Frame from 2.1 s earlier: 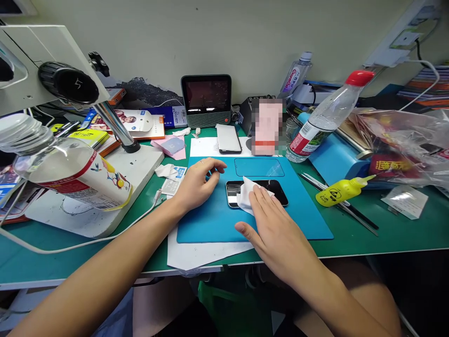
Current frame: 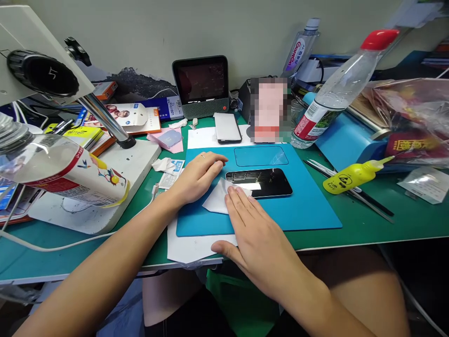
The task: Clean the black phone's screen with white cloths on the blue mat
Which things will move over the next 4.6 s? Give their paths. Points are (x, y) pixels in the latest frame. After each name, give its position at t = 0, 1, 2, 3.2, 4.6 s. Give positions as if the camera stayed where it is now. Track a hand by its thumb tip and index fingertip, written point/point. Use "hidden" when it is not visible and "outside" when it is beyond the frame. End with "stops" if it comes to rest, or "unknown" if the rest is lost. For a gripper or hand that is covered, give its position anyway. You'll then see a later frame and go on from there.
white cleaning cloth: (219, 198) (262, 177) (267, 185) (224, 179) (226, 198)
left hand: (222, 163)/(230, 164) (219, 172)/(232, 169) (220, 169)/(232, 165) (220, 165)/(228, 162) (219, 164)/(227, 161)
right hand: (208, 242)/(223, 195) (255, 199)/(269, 169) (257, 216)/(274, 180) (207, 202)/(227, 169) (220, 241)/(228, 195)

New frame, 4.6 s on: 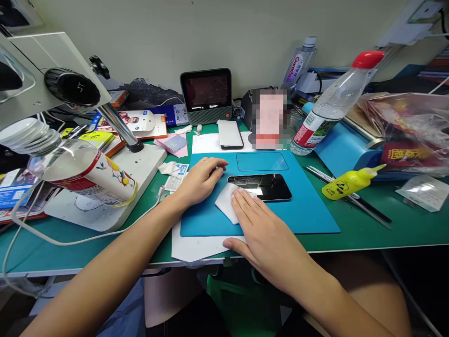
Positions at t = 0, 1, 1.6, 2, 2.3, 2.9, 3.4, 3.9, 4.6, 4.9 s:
white cleaning cloth: (227, 201) (220, 194) (226, 199) (267, 195) (239, 190) (256, 195) (224, 195) (242, 178) (246, 183) (225, 194)
right hand: (221, 242)/(230, 198) (208, 225)/(223, 189) (218, 231)/(233, 192) (262, 225)/(273, 192) (229, 217)/(241, 183) (255, 227)/(261, 190) (211, 232)/(226, 190) (226, 198)/(247, 169) (230, 206)/(256, 176) (208, 228)/(229, 187)

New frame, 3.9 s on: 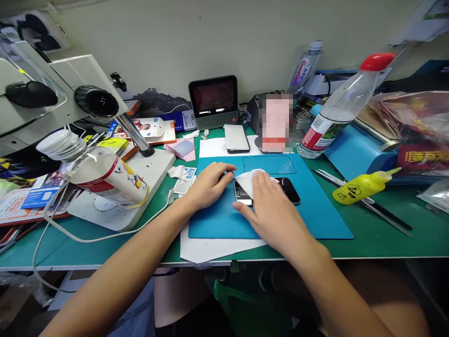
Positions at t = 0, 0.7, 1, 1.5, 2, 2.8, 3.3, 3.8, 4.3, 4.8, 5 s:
white cleaning cloth: (248, 182) (253, 185) (229, 196) (268, 184) (229, 197) (231, 190) (261, 202) (316, 196) (318, 206) stops
clear glass screen protector: (269, 164) (269, 164) (269, 164) (269, 164) (269, 164) (269, 164) (269, 164) (273, 165) (275, 166) (267, 166) (267, 178)
left hand: (232, 173)/(237, 171) (231, 174)/(237, 171) (234, 177)/(239, 174) (232, 174)/(238, 172) (229, 173)/(235, 170) (230, 172)/(238, 170) (261, 168)/(258, 155) (260, 175)/(264, 154) (265, 170)/(257, 156) (266, 195)/(260, 146) (249, 205)/(246, 155)
right hand: (232, 201)/(253, 172) (236, 209)/(262, 179) (215, 230)/(235, 190) (264, 206)/(276, 178) (217, 235)/(231, 194) (210, 225)/(231, 186) (268, 227)/(266, 199) (321, 215)/(319, 188) (304, 184)/(300, 157) (272, 178)/(266, 138) (277, 192)/(261, 158)

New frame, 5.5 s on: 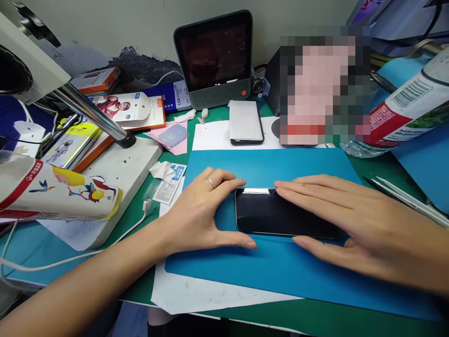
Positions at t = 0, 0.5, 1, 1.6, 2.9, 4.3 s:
left hand: (256, 250)/(249, 184) (252, 237)/(245, 186) (250, 232)/(246, 190) (255, 240)/(247, 193) (256, 239)/(248, 194) (252, 239)/(244, 189)
right hand: (299, 230)/(274, 189) (296, 231)/(271, 189) (305, 236)/(291, 171) (327, 240)/(333, 181) (330, 237)/(326, 187) (331, 239)/(340, 188)

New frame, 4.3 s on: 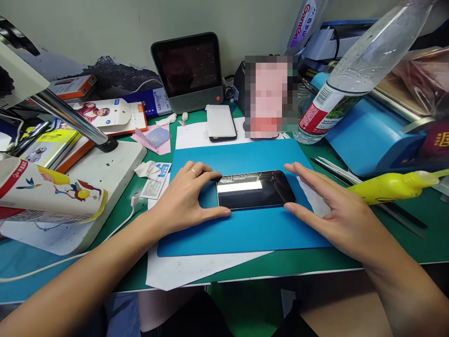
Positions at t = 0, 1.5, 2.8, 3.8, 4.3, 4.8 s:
white cleaning cloth: (315, 198) (241, 190) (230, 173) (230, 188) (226, 190) (251, 186)
clear glass screen protector: (255, 190) hidden hidden hidden (242, 195) (242, 195)
left hand: (231, 211)/(223, 174) (228, 224)/(234, 166) (198, 174)/(215, 170) (192, 173)/(202, 161) (199, 180)/(211, 177) (201, 182)/(213, 178)
right hand: (288, 201)/(289, 161) (230, 193)/(230, 196) (223, 188)/(205, 184) (218, 202)/(218, 195) (198, 217)/(212, 193) (231, 207)/(239, 195)

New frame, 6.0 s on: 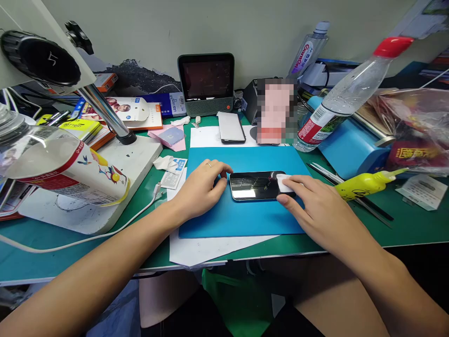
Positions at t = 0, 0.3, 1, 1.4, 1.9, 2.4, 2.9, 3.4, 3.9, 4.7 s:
white cleaning cloth: (284, 183) (287, 186) (284, 189) (282, 183) (283, 187) (275, 188) (257, 187) (263, 200) (243, 196) (292, 197)
left hand: (223, 177)/(233, 177) (224, 177)/(233, 176) (227, 177)/(234, 175) (237, 181)/(235, 174) (238, 181)/(236, 174) (248, 202)/(245, 175) (229, 172)/(241, 172) (230, 174)/(239, 172) (234, 181)/(243, 175) (238, 185)/(243, 176)
right hand: (277, 194)/(277, 181) (278, 203)/(280, 183) (277, 211)/(279, 187) (273, 205)/(278, 180) (272, 210)/(277, 183) (261, 210)/(269, 188) (236, 219)/(246, 186) (261, 219)/(257, 198) (226, 223)/(232, 195) (286, 220)/(283, 195)

